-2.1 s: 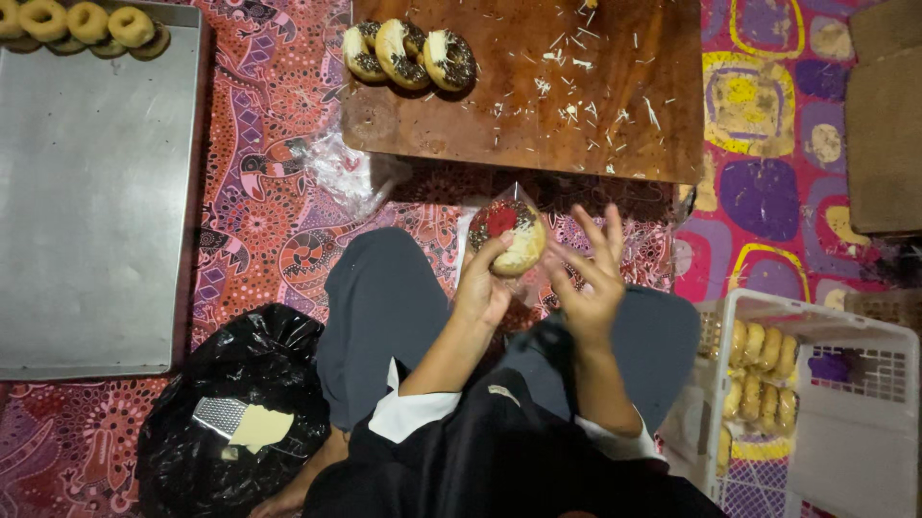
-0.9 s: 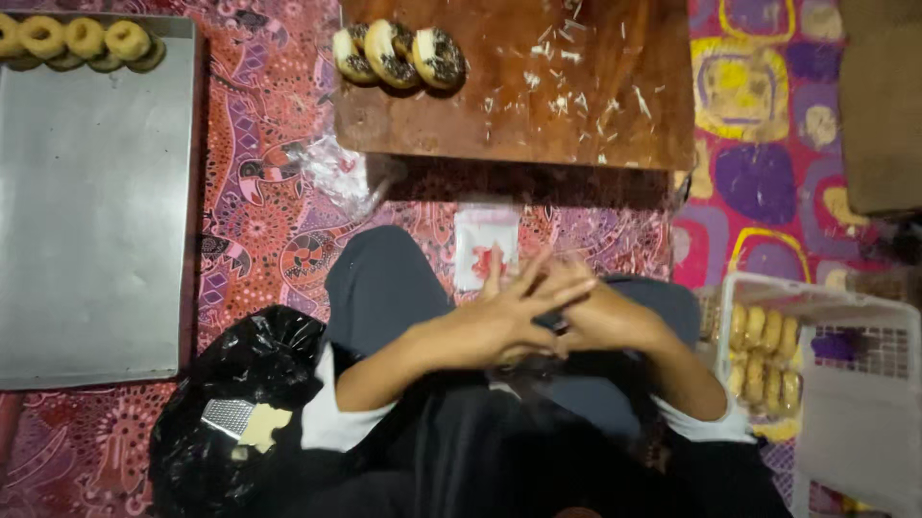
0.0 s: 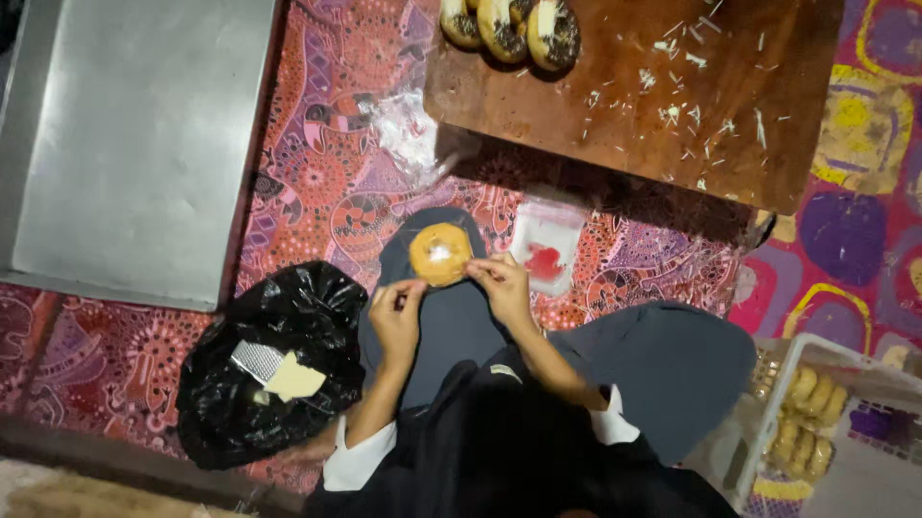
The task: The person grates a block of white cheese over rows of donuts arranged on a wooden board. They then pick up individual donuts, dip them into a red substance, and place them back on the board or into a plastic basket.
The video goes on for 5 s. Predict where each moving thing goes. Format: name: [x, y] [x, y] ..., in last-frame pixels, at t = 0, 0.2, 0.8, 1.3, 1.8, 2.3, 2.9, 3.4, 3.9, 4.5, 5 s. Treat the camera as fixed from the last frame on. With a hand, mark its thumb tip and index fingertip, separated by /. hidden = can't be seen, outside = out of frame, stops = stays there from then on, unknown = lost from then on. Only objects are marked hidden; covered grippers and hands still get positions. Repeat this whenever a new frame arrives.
topped donut in clear wrapper: [439, 253] [453, 277] [636, 234] stops
chocolate and cheese donut: [504, 26] [504, 26] [504, 26] [504, 26] [538, 48] [587, 80] [548, 236] [541, 238] [518, 357] [541, 393] [432, 258]
clear plastic bag with red logo: hidden hidden hidden [507, 215] [372, 226] [446, 184] [514, 195] [532, 210] [524, 320] [544, 374] [434, 259]
left hand: [420, 275]/[416, 273] [438, 298]/[434, 287] [527, 276]/[541, 225] [484, 182]/[484, 181] [363, 209]/[384, 192] [415, 180]/[437, 170] [504, 181]/[522, 176] [525, 206]/[542, 204] [520, 253]/[536, 258] [553, 339]/[568, 333] [406, 265]/[405, 261]
right hand: [474, 258]/[474, 258] [489, 282]/[497, 276] [547, 249]/[548, 231] [523, 230]/[516, 198] [535, 84]/[604, 1] [546, 114]/[657, 68] [537, 250]/[639, 170] [641, 268]/[691, 231] [561, 285]/[553, 258] [541, 341]/[532, 314] [479, 248]/[474, 244]

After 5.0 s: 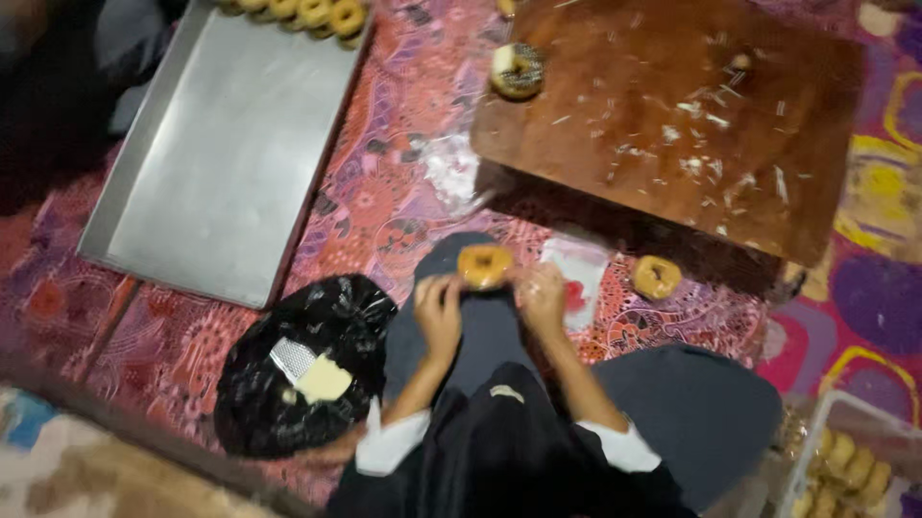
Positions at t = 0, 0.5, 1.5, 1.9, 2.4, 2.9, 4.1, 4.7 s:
chocolate and cheese donut: [486, 265] [581, 275] [678, 284] stops
chocolate and cheese donut: [516, 70] [516, 70] [516, 70] [549, 121] [543, 202] [568, 208] [587, 369] [484, 342]
clear plastic bag with red logo: [486, 268] [582, 277] [678, 284] stops
clear plastic bag with red logo: hidden hidden [439, 204] [407, 240] [474, 208] [560, 197] [577, 371] [475, 341]
left hand: [454, 280]/[454, 278] [531, 295]/[526, 271] [430, 191]/[457, 193] [391, 224]/[408, 217] [447, 196]/[472, 189] [533, 210]/[553, 204] [568, 312]/[599, 316] [457, 359]/[457, 349]
right hand: [520, 274]/[516, 271] [596, 284]/[603, 274] [506, 165]/[524, 131] [557, 156]/[600, 87] [546, 223]/[615, 145] [567, 250]/[666, 196] [571, 379]/[569, 356] [500, 364]/[498, 359]

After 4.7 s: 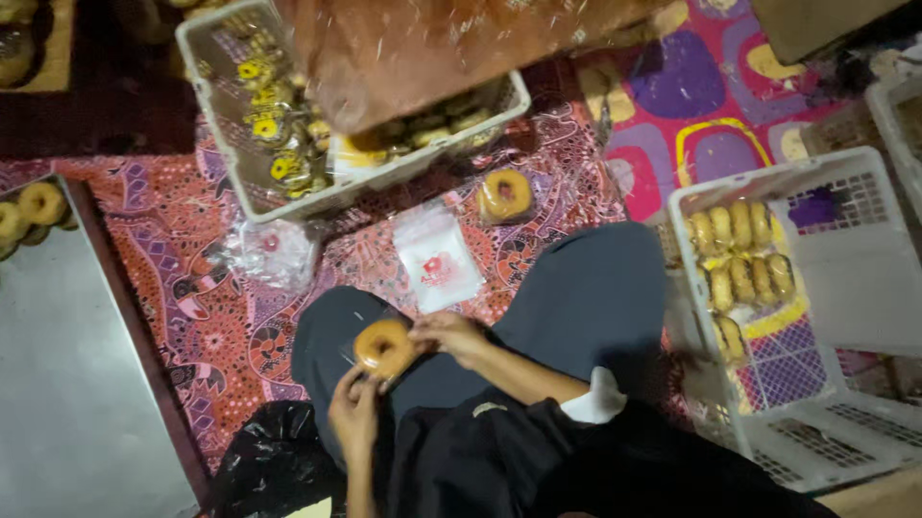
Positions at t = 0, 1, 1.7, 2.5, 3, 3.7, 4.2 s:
topped donut in clear wrapper: [491, 206] [774, 313] hidden hidden hidden hidden hidden
chocolate and cheese donut: [506, 193] [787, 295] hidden hidden hidden hidden hidden
chocolate and cheese donut: [385, 347] [816, 277] hidden hidden hidden hidden hidden
light wooden board with rows of donuts: hidden [315, 56] [315, 56] [347, 82] [346, 95] stops
metal hand grater: [277, 482] [277, 482] [277, 482] [277, 482] [277, 482] [256, 508] outside
block of white cheese: [310, 511] [310, 511] [310, 511] [310, 511] outside [287, 507] outside
left hand: [378, 378]/[374, 368] [472, 313]/[464, 275] [295, 316]/[296, 301] [255, 269]/[253, 270] outside [286, 497]/outside outside
right hand: [423, 342]/[422, 338] [758, 309]/[831, 253] [648, 151]/[643, 146] [568, 96]/[567, 99] [510, 235]/[518, 215] [465, 255]/[470, 228] [369, 333]/[359, 320]

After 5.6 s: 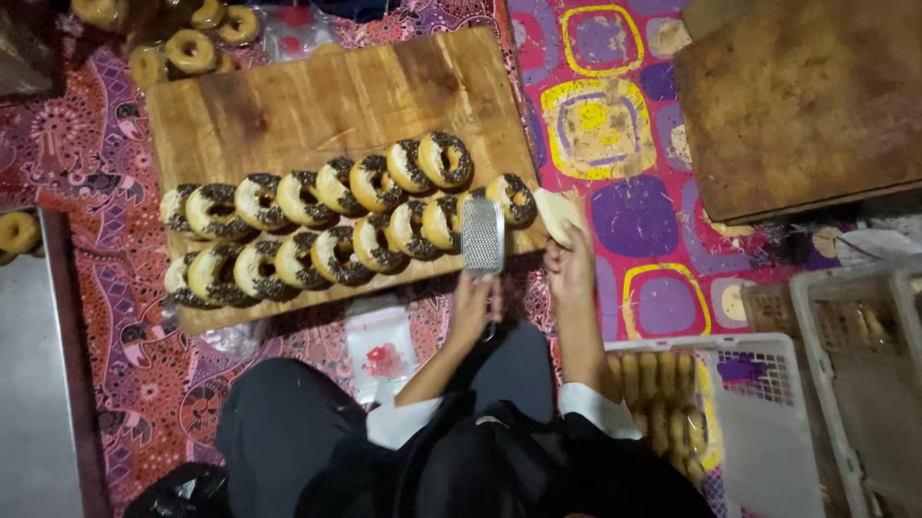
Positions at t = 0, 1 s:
metal hand grater: [483, 235] [469, 300]
left hand: [488, 278]/[488, 275] [483, 337]/[485, 345]
right hand: [561, 229]/[570, 213] [544, 223]/[579, 193]

